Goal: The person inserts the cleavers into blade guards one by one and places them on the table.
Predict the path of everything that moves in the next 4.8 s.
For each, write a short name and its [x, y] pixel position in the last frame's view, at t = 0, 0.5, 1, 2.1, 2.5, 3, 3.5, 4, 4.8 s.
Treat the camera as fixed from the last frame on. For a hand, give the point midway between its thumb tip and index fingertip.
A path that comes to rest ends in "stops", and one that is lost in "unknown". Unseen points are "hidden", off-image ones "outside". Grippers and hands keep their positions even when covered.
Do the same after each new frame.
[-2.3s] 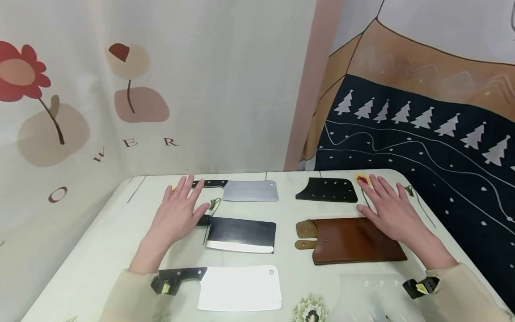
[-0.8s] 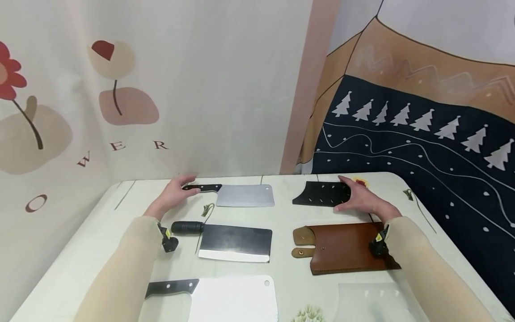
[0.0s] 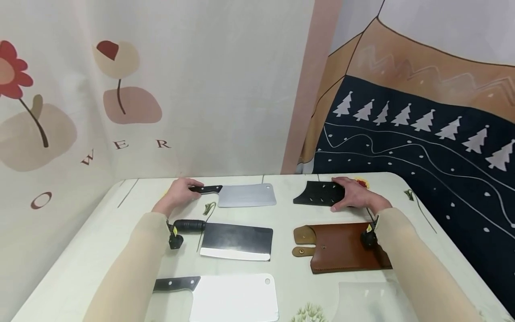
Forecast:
small silver cleaver with black riveted handle: [235, 194] [235, 194] [235, 193] [242, 188] [243, 188] [243, 184] [243, 183] [246, 184] [249, 183]
black slotted blade guard: [326, 193] [326, 195] [327, 192] [317, 195] [310, 199] [310, 198] [310, 199] [312, 198] [317, 195]
right hand: [324, 194] [324, 196] [327, 193] [317, 196] [309, 200] [309, 199] [309, 200] [310, 199] [316, 195]

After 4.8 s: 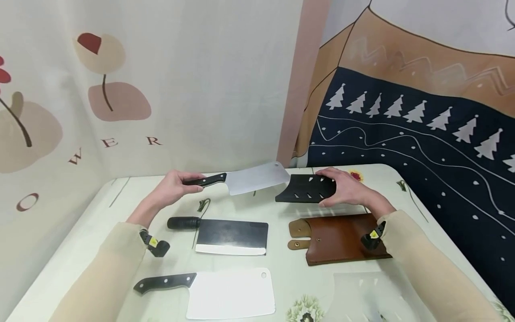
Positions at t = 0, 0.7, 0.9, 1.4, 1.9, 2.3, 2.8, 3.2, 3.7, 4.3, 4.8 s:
small silver cleaver with black riveted handle: [243, 179] [244, 187] [243, 187] [243, 191] [244, 197] [244, 194] [246, 196] [248, 190] [248, 192] [245, 193] [243, 194]

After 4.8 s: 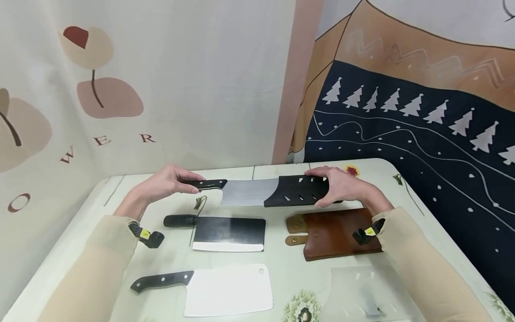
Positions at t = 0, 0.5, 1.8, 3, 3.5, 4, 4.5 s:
small silver cleaver with black riveted handle: [240, 191] [241, 189] [238, 196] [243, 193] [256, 187] [259, 186] [269, 185]
left hand: [194, 187] [197, 187] [195, 191] [198, 189] [211, 183] [216, 184] [226, 184]

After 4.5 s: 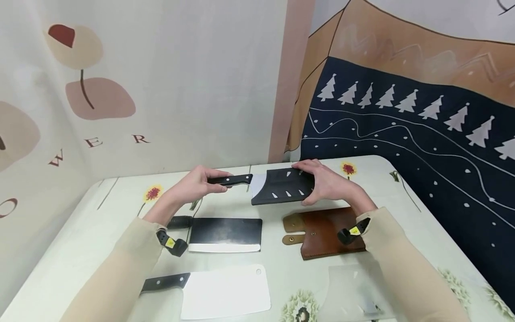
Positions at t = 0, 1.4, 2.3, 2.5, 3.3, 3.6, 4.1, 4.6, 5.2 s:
small silver cleaver with black riveted handle: [265, 184] [254, 184] stops
black slotted blade guard: [288, 184] [274, 184] [278, 186] stops
left hand: [221, 185] [211, 185] [203, 183] [199, 191] [165, 220] [166, 226] [172, 224] [173, 224] [171, 232]
right hand: [290, 185] [273, 183] [285, 182] [292, 186] [328, 224] [331, 233] [337, 235] [337, 234] [332, 228]

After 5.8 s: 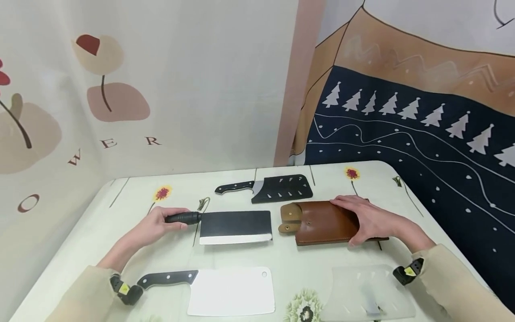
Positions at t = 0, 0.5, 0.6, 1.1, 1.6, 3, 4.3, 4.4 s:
dark-bladed cleaver with round black handle: [224, 226] [232, 219] [232, 219] [236, 219] [246, 217] [270, 217] [280, 224] [278, 225]
brown leather blade sheath: [332, 222] [324, 219] [323, 219] [321, 218] [314, 214] [301, 219] [289, 226] [287, 227]
left hand: [181, 221] [186, 213] [187, 213] [190, 212] [200, 211] [227, 214] [239, 219] [238, 220]
right hand: [332, 224] [325, 220] [324, 221] [322, 220] [315, 215] [303, 218] [288, 225] [286, 227]

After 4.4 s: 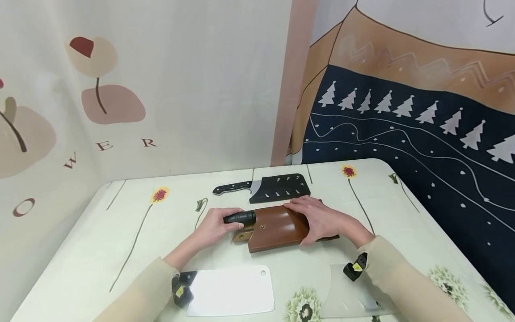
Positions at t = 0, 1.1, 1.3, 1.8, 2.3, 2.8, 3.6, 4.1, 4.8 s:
large shiny cleaver with black riveted handle: [216, 289] [216, 289] [216, 289] [216, 289] [216, 289] [218, 288] [219, 279] [229, 252] [236, 240]
translucent white blade guard: [365, 290] [365, 290] [365, 290] [365, 290] [365, 290] [367, 292] [352, 271] [343, 254] [329, 257]
left hand: [237, 220] [221, 218] [213, 238] [184, 270] [175, 280] [176, 280] [172, 277] [180, 254] [188, 243]
right hand: [285, 226] [304, 233] [318, 244] [340, 280] [346, 291] [346, 291] [335, 269] [325, 254] [311, 256]

